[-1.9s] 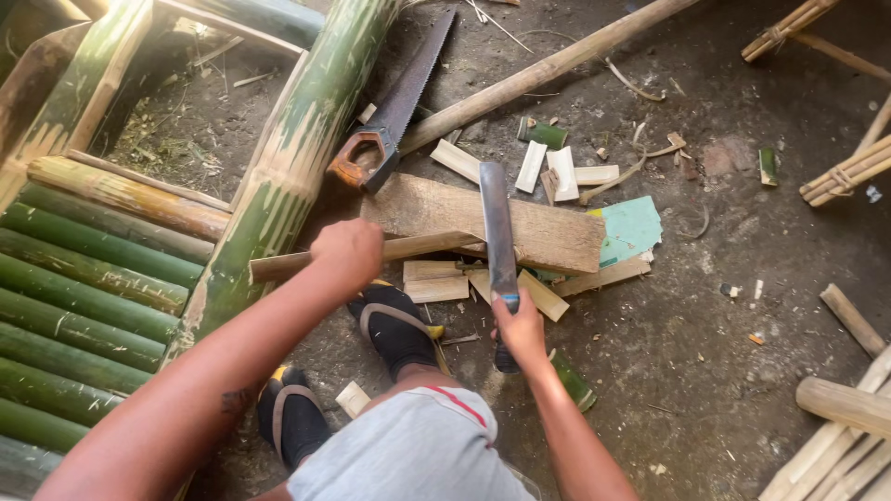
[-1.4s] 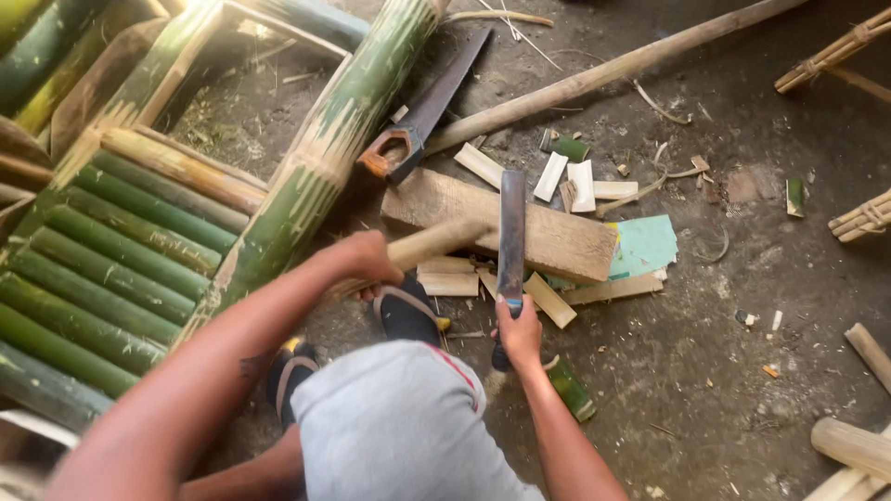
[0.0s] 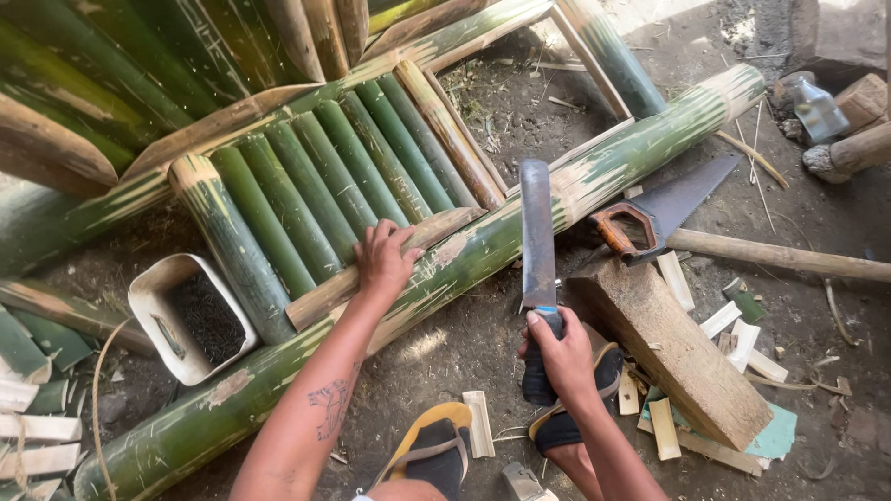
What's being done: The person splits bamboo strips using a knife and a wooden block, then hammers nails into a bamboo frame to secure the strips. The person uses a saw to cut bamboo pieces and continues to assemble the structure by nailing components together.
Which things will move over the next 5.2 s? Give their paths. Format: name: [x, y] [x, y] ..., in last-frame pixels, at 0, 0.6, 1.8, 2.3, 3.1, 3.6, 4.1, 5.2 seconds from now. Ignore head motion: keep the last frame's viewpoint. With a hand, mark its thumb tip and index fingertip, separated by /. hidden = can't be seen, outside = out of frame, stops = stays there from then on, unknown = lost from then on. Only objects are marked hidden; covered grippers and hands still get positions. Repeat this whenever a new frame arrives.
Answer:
machete with dark handle: [537, 271] [488, 362] [707, 381] [717, 386] [747, 366] [737, 374] [734, 391] outside
tapered bamboo strip: [383, 267] [394, 261] [638, 349] [634, 367] [649, 418] [645, 425] [642, 432] [660, 423]
left hand: [426, 252]/[415, 228] [425, 242]/[422, 235] [602, 389]/[607, 378] [616, 392]/[622, 356] [674, 423]/[648, 405] [682, 434]/[650, 416] [672, 439]/[643, 414] [659, 440]/[642, 419]
right hand: [531, 316]/[534, 312] [520, 435]/[526, 393] [676, 398]/[682, 394] [676, 418]/[703, 407] [692, 413]/[704, 412] [686, 415]/[695, 408] [701, 425]/[719, 428] [734, 455]/[746, 458]

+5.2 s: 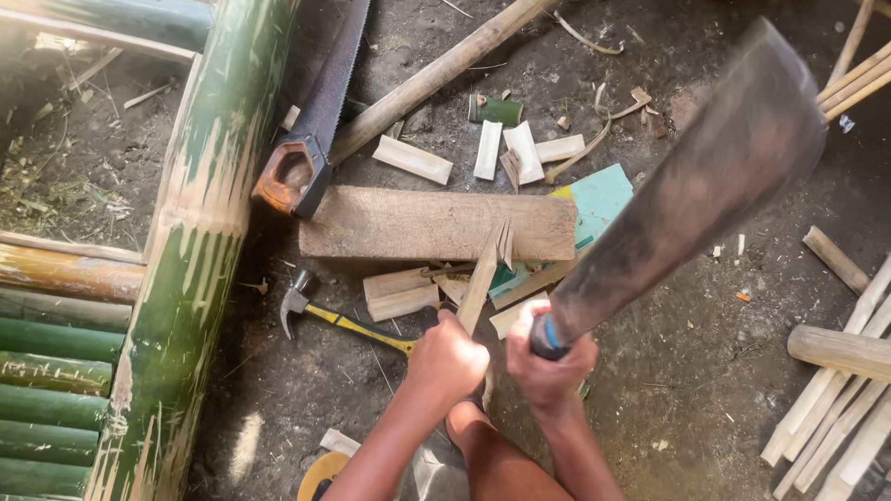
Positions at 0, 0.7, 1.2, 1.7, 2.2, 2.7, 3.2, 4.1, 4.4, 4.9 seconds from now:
machete with dark handle: [675, 209] [540, 246] [513, 246] [620, 188] [519, 233] [506, 236] [498, 244] [492, 240] [471, 243] [489, 228]
tapered bamboo strip: [462, 323] [460, 326] [459, 331] [461, 333] [454, 340] [453, 343] [425, 345] [423, 345] [369, 314] [361, 291]
left hand: [465, 344]/[450, 331] [458, 348]/[443, 341] [460, 347]/[445, 340] [457, 356]/[448, 341] [447, 362]/[439, 344] [453, 368]/[442, 345] [441, 345]/[422, 336] [434, 347]/[417, 336] [381, 309]/[380, 308] [375, 288]/[372, 286]
right hand: [514, 309]/[527, 301] [499, 316]/[511, 309] [496, 300]/[509, 292] [534, 323]/[547, 310] [502, 320]/[509, 310] [491, 318]/[501, 307] [488, 315]/[495, 308] [483, 300]/[489, 295] [486, 305]/[496, 314] [504, 279]/[520, 285]

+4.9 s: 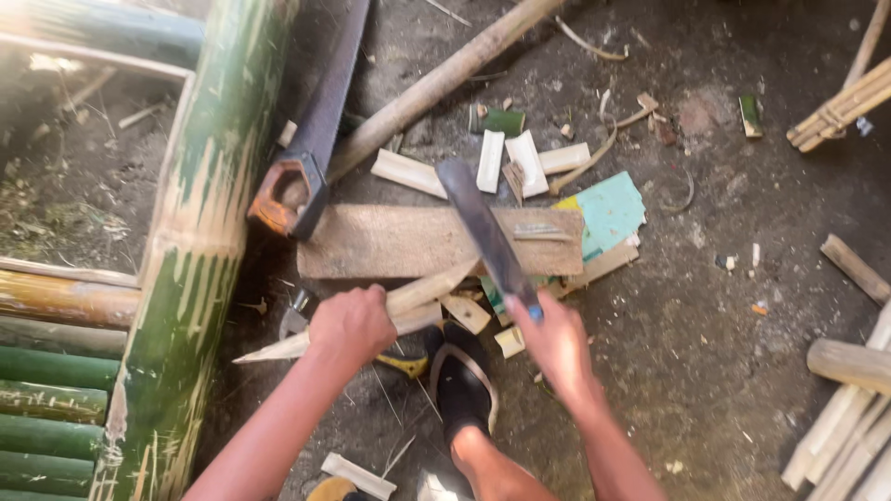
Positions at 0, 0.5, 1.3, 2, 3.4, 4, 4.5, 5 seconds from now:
machete with dark handle: [491, 248] [494, 242] [471, 244] [471, 244] hidden hidden hidden hidden
tapered bamboo strip: [362, 315] [370, 297] [104, 425] [100, 432] hidden hidden hidden hidden
claw hammer with yellow and black handle: [383, 358] [383, 358] [344, 343] [179, 429] outside outside outside outside
left hand: [376, 312]/[373, 308] [371, 314]/[356, 305] [103, 427]/[120, 417] [88, 441]/[50, 445] outside outside outside outside
right hand: [507, 300]/[524, 306] [497, 284]/[522, 277] [318, 347]/[333, 320] [182, 444]/[180, 402] outside outside outside outside

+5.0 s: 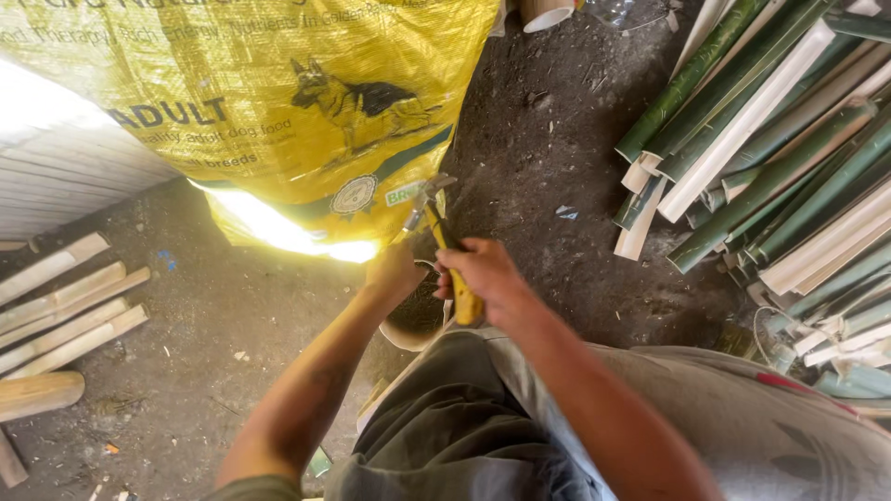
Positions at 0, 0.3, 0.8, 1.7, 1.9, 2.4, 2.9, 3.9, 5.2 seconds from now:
claw hammer with yellow and black handle: [448, 250] [509, 240] [852, 362] [705, 494] [693, 484] outside [699, 472] outside outside
round white container of nails: [415, 309] [443, 281] [669, 305] [688, 353] stops
left hand: [421, 268]/[412, 252] [449, 239]/[447, 230] [665, 259]/[658, 257] [680, 367]/[677, 363] [687, 369]/[683, 366] [668, 357]/[672, 354] [684, 359]/[680, 357] outside/[683, 493] outside
right hand: [434, 255]/[436, 254] [503, 243]/[506, 238] [835, 372]/[821, 370] outside/[675, 500] outside/[669, 486] outside [670, 492]/[674, 474] outside outside

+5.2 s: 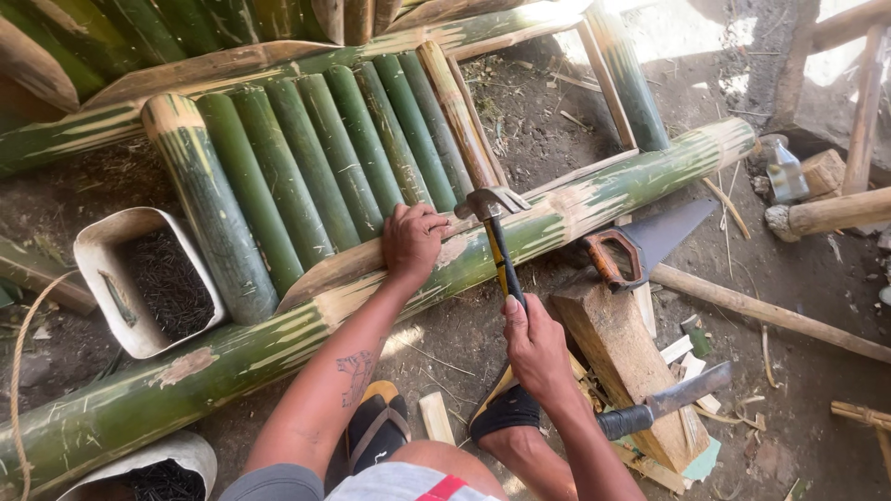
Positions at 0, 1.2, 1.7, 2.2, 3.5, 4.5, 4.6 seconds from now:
tapered bamboo strip: [373, 256] [367, 259] [372, 257] [368, 261] [363, 276] [372, 262] [373, 261]
claw hammer with yellow and black handle: [503, 259] [485, 261] [501, 244] [483, 270] [327, 347] [389, 289] [385, 290]
left hand: [452, 222]/[450, 223] [440, 239]/[437, 218] [437, 240]/[439, 222] [441, 239]/[440, 211] [190, 410]/[189, 414] [344, 272]/[340, 271] [344, 272]/[340, 273]
right hand: [511, 303]/[507, 319] [493, 280]/[505, 292] [500, 288]/[506, 299] [492, 302]/[498, 312] [358, 375]/[381, 381] [407, 338]/[420, 353] [404, 334]/[419, 349]

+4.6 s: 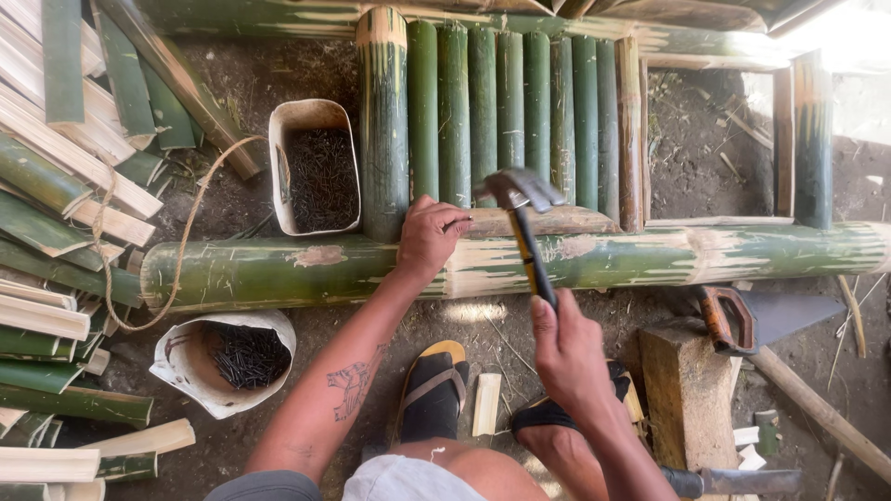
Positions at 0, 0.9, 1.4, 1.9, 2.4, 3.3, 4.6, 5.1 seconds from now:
tapered bamboo strip: [512, 221] [521, 221] [513, 222] [513, 222] [513, 222] [513, 222] [498, 228] [490, 227]
claw hammer with yellow and black handle: [530, 250] [520, 251] [550, 222] [509, 259] [535, 245] [518, 267] [644, 242] [622, 248]
left hand: [475, 223]/[469, 223] [460, 223]/[463, 220] [436, 191]/[450, 159] [361, 237]/[363, 209] [273, 331]/[271, 334] [390, 262]/[383, 272] [587, 227]/[577, 227] [583, 223]/[579, 226]
right hand: [537, 297]/[539, 318] [536, 290]/[543, 313] [551, 282]/[544, 302] [527, 294]/[536, 310] [528, 299]/[528, 317] [528, 303]/[537, 313] [638, 290]/[631, 317] [637, 286]/[635, 312]

